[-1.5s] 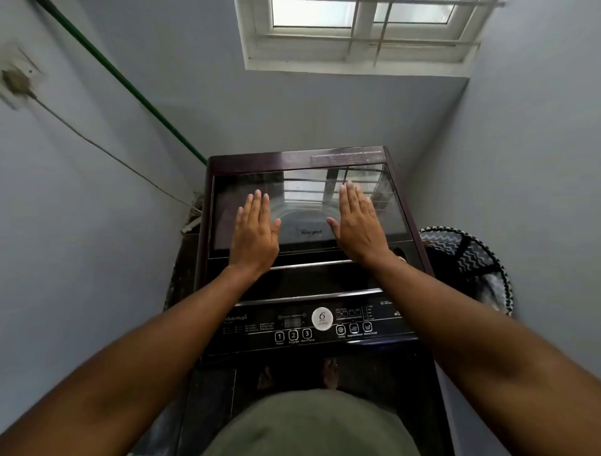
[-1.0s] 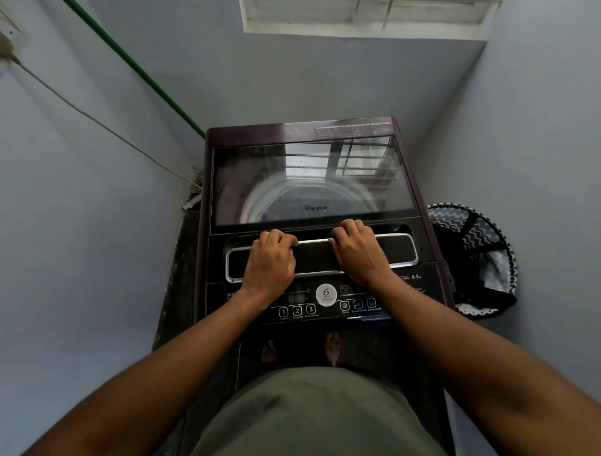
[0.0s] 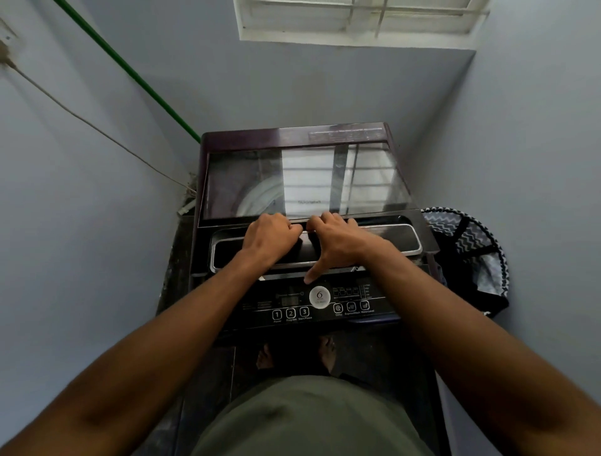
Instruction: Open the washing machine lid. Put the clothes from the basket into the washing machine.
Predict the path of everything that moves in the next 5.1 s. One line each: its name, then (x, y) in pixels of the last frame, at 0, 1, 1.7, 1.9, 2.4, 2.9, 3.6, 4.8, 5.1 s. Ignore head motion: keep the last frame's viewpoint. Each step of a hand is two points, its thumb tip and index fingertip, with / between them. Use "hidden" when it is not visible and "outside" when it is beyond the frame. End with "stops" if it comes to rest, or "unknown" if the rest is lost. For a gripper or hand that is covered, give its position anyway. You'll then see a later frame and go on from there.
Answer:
glass washing machine lid with black handle: (309, 199) (308, 111) (304, 96) (303, 97) (301, 102) (302, 101) (292, 108) stops
left hand: (294, 226)/(285, 240) (289, 36)/(288, 32) (258, 0)/outside (260, 7)/outside (263, 5)/outside (273, 24)/outside (357, 132)/(375, 114) (456, 244)/(454, 234) (449, 249)/(448, 239)
right hand: (306, 282)/(309, 233) (298, 50)/(300, 39) (308, 20)/outside (296, 26)/outside (287, 21)/outside (296, 26)/outside (418, 129)/(429, 130) (469, 264)/(471, 261) (455, 268)/(460, 266)

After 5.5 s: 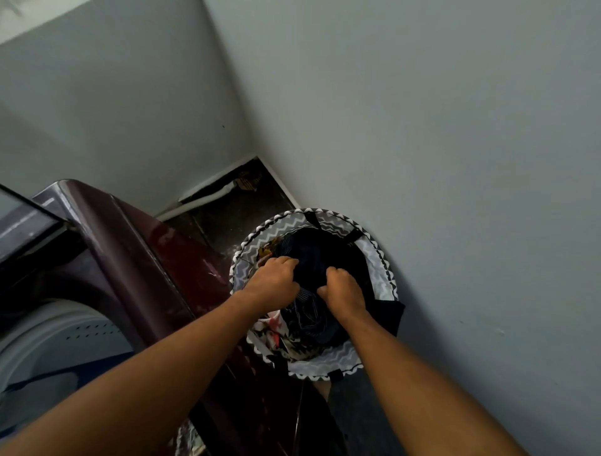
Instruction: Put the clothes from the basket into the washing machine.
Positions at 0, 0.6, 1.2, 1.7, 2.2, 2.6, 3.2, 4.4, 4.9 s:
dark navy garment: (316, 258) (320, 267) (271, 247) (165, 333) (94, 365) (155, 364) (223, 316) (83, 352) (149, 351)
left hand: (295, 282)/(295, 256) (308, 271)/(308, 260) (200, 235)/(217, 240) outside outside outside/(42, 365) (213, 372)/(194, 303) outside (31, 429)/(33, 376)
right hand: (323, 286)/(329, 280) (317, 245)/(326, 250) (292, 275)/(296, 276) (15, 322)/outside outside (75, 394)/(61, 337) (220, 381)/(190, 305) outside (10, 404)/(7, 392)

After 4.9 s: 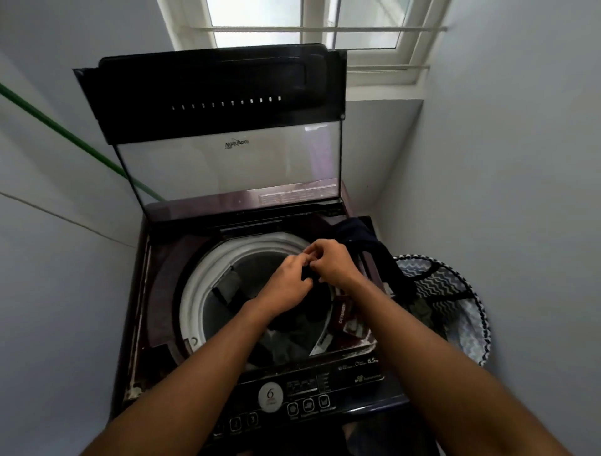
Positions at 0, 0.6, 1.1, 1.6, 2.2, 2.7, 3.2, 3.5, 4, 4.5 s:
dark navy garment: (324, 287) (333, 254) (327, 267) (267, 303) (277, 297) stops
gray-blue striped garment: (410, 333) (410, 333) (410, 333) (410, 333) (410, 333) (410, 333) (410, 333) (408, 314) (428, 311) (456, 283)
left hand: (309, 279)/(312, 258) (361, 267)/(361, 235) (346, 264)/(331, 218) (261, 282)/(247, 252) (269, 283)/(270, 264) (373, 258)/(378, 250) (413, 284)/(415, 283) (412, 300)/(414, 297) (417, 300)/(418, 292) (462, 286)/(452, 245)
right hand: (310, 262)/(307, 257) (362, 237)/(382, 234) (333, 233)/(341, 229) (246, 267)/(251, 263) (282, 264)/(279, 258) (396, 255)/(392, 257) (424, 304)/(426, 306) (403, 324)/(420, 326) (453, 304)/(450, 308) (465, 250)/(474, 254)

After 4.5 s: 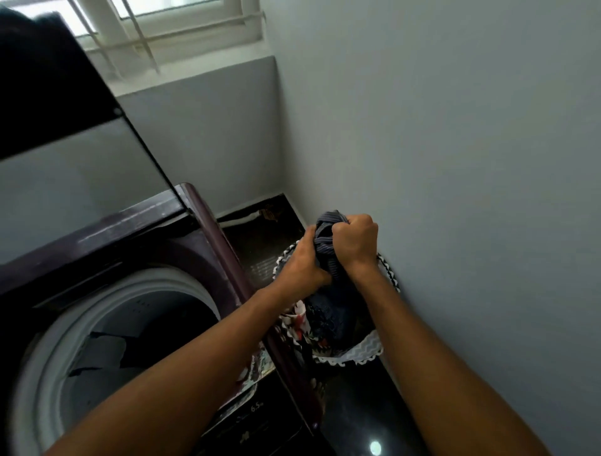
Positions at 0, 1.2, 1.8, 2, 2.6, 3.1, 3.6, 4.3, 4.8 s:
gray-blue striped garment: (333, 277) (231, 302) (263, 325) (275, 324) (262, 316) (236, 273) (214, 288) (165, 318) (165, 318)
left hand: (343, 276)/(328, 228) (126, 346)/(113, 318) (240, 314)/(236, 268) (258, 316)/(259, 263) (248, 317)/(246, 266) (138, 310)/(125, 303) (81, 358)/(74, 355) (98, 358)/(108, 346) (221, 287)/(229, 279)
right hand: (340, 231)/(345, 237) (131, 321)/(136, 317) (230, 303)/(239, 255) (239, 317)/(262, 260) (239, 311)/(245, 289) (148, 295)/(146, 279) (90, 346)/(96, 328) (119, 344)/(116, 341) (234, 267)/(234, 266)

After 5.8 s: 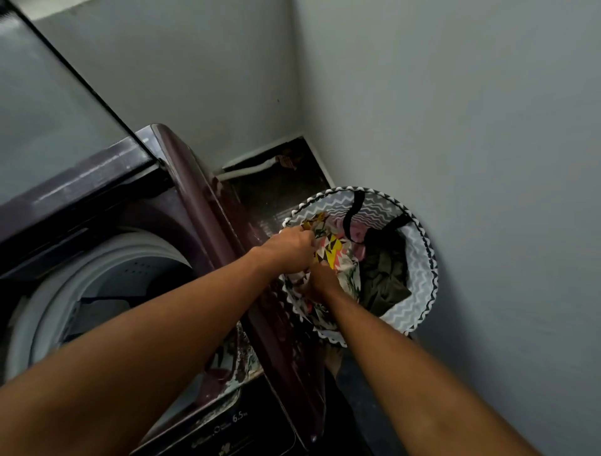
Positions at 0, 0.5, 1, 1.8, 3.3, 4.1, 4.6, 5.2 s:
colorful patterned cloth: (331, 268) (320, 290) (300, 321) outside (207, 285) (70, 340) (96, 329) (128, 343)
left hand: (311, 254)/(313, 246) (303, 252)/(321, 221) (281, 241)/(275, 234) outside (250, 293)/(234, 211) (94, 308)/(78, 234) (60, 372)/(53, 321) (154, 307)/(133, 234)
right hand: (299, 284)/(306, 268) (316, 240)/(329, 255) (287, 273)/(297, 257) outside (241, 274)/(257, 196) (71, 291)/(63, 269) (38, 380)/(59, 328) (165, 272)/(156, 204)

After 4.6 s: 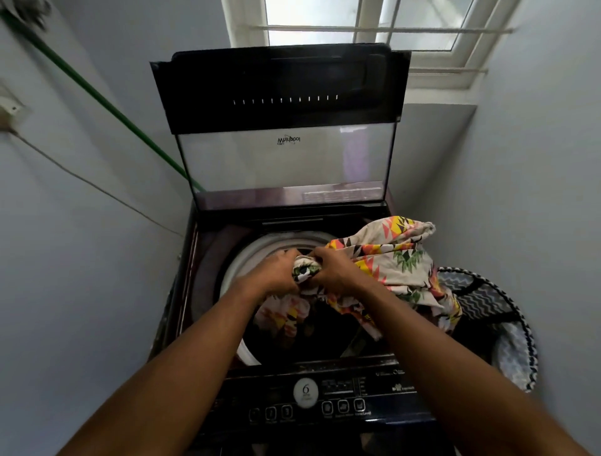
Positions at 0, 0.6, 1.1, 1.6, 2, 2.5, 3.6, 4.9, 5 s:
colorful patterned cloth: (362, 273) (368, 290) (382, 287) (380, 289) (362, 284) (361, 277) (361, 297) (300, 319) (307, 320)
left hand: (302, 290)/(301, 260) (378, 279)/(380, 234) (408, 293)/(423, 246) (409, 282)/(412, 237) (362, 266)/(368, 228) (298, 282)/(296, 243) (394, 287)/(389, 244) (305, 274)/(307, 259) (321, 269)/(324, 254)
right hand: (300, 287)/(307, 265) (379, 263)/(392, 224) (401, 282)/(414, 252) (402, 271)/(408, 248) (362, 255)/(351, 233) (298, 273)/(286, 256) (398, 266)/(397, 255) (309, 274)/(311, 265) (327, 267)/(330, 258)

